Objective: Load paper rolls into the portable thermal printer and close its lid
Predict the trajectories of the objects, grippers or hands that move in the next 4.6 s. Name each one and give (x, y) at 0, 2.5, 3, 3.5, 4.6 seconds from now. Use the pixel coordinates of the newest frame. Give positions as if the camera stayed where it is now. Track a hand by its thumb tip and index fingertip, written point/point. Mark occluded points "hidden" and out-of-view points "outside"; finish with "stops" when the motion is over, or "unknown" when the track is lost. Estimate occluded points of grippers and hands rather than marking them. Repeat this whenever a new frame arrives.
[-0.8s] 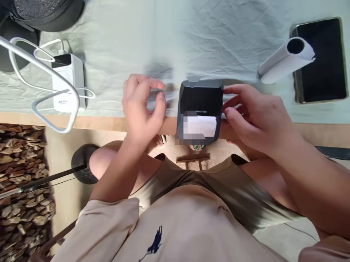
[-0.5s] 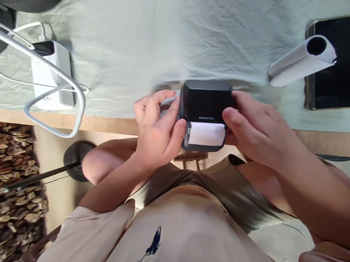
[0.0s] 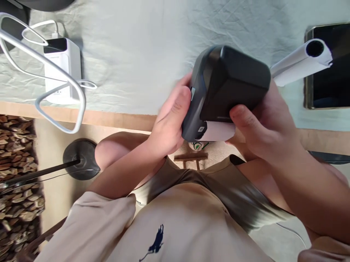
black portable thermal printer: (221, 95) hidden (213, 99) (212, 102) (218, 101)
white paper roll with wide black core: (301, 63) (301, 63) (296, 55) (250, 77) (217, 127)
white paper roll with narrow core: (218, 131) (257, 86) (266, 80) stops
right hand: (230, 110)/(223, 80) (245, 101)/(253, 63) (281, 65)/(298, 33) (236, 101)/(229, 38) (301, 44)/(293, 21)

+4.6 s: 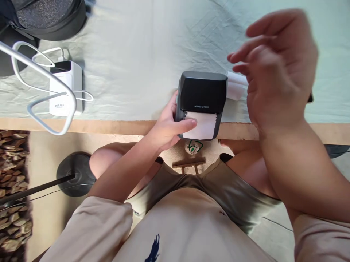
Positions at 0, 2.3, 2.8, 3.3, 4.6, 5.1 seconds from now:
white paper roll with wide black core: (200, 125) hidden (275, 61) (273, 59) stops
white paper roll with narrow core: (236, 86) (236, 86) (236, 86) (236, 86) (231, 91) (270, 60)
left hand: (201, 123)/(192, 93) (191, 92)/(200, 95) (183, 86)/(197, 84) (171, 86)/(194, 88) (172, 86)/(192, 92) (181, 81)/(193, 96)

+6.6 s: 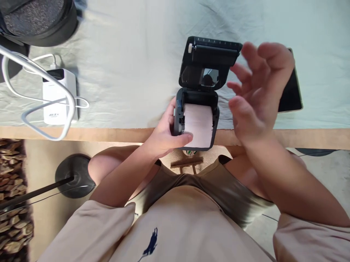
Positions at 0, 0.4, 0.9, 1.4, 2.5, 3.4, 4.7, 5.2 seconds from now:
white paper roll with wide black core: (261, 78) (261, 78) (261, 78) (261, 78) (261, 78) (261, 78) hidden (199, 118)
white paper roll with narrow core: (198, 122) (196, 136) (193, 138) (207, 128) (201, 120) (255, 96) (231, 106) (231, 106)
left hand: (199, 136)/(189, 100) (189, 128)/(185, 99) (175, 97)/(187, 104) (186, 103)/(195, 106) (191, 106)/(197, 107) (176, 100)/(192, 106) (184, 102)/(191, 107) (187, 106)/(191, 107)
right hand: (231, 108)/(249, 56) (207, 110)/(200, 84) (207, 115)/(205, 81) (226, 112)/(231, 97) (198, 115)/(195, 101) (244, 100)/(237, 90) unknown

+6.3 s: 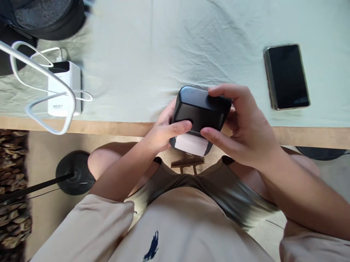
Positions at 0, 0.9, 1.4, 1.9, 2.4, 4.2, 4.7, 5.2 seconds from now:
black portable thermal printer: (200, 119) (207, 112) (201, 119) (198, 114) (200, 114) (206, 114) (201, 117) (199, 113)
white paper roll with wide black core: (192, 144) (204, 123) (206, 123) (301, 53) (257, 77) hidden (265, 80) (265, 80)
white paper roll with narrow core: (235, 100) (235, 100) (235, 100) (235, 100) (235, 100) (204, 122) (196, 139) (194, 131)
left hand: (190, 115)/(195, 100) (185, 91)/(199, 101) (202, 109)/(202, 101) (187, 92)/(196, 103) (191, 92)/(196, 103) (207, 124)/(196, 96) (194, 112)/(194, 96) (174, 91)/(187, 97)
right hand: (200, 130)/(199, 99) (229, 105)/(241, 104) (212, 120)/(206, 109) (303, 43)/(278, 50) (253, 85)/(264, 58) (253, 98)/(262, 44) (198, 124)/(199, 91) (201, 123)/(209, 90)

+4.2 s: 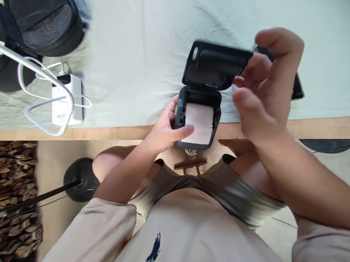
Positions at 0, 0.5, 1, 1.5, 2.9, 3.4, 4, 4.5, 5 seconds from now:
black portable thermal printer: (198, 113) (195, 117) (192, 113) (197, 117) (191, 110) (192, 111) (193, 116) (194, 116) (189, 125)
white paper roll with wide black core: hidden (251, 76) (251, 76) (251, 76) (252, 75) (273, 52) (198, 113) (201, 123) (184, 147)
white paper roll with narrow core: (199, 122) (191, 138) (190, 131) (204, 116) (216, 98) (216, 98) (216, 98) (216, 98) hidden
left hand: (200, 123)/(190, 96) (186, 112)/(187, 97) (168, 94)/(180, 99) (189, 103)/(192, 99) (169, 98)/(181, 100) (173, 96)/(183, 101) (183, 105)/(186, 97) (198, 132)/(188, 93) (179, 119)/(187, 109)
right hand: (238, 95)/(243, 43) (192, 124)/(191, 92) (194, 122)/(198, 90) (209, 109)/(208, 106) (230, 90)/(244, 67) (254, 86)/(309, 10) (198, 113)/(197, 116) (232, 90)/(232, 53) (193, 133)/(182, 110)

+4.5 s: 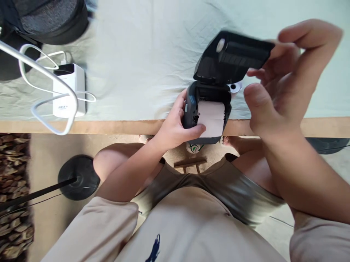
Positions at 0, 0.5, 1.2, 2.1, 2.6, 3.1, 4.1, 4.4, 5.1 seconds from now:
black portable thermal printer: (207, 109) (202, 118) (203, 111) (206, 112) (208, 117) (201, 107) (192, 104) (204, 108) (206, 109)
white paper roll with wide black core: (211, 118) (195, 141) (197, 130) (208, 113) (212, 120) (231, 102) (267, 64) hidden hidden
white paper roll with narrow core: (235, 87) hidden hidden hidden hidden hidden (224, 77) (237, 82) (223, 89)
left hand: (210, 126)/(197, 87) (194, 111)/(198, 102) (174, 86)/(187, 92) (193, 97)/(200, 102) (209, 109)/(207, 98) (176, 94)/(189, 96) (162, 91)/(177, 93) (193, 95)/(196, 91) (199, 96)/(198, 89)
right hand: (254, 81)/(257, 42) (206, 126)/(199, 101) (206, 122)/(203, 87) (229, 99)/(230, 98) (211, 116)/(211, 104) unknown

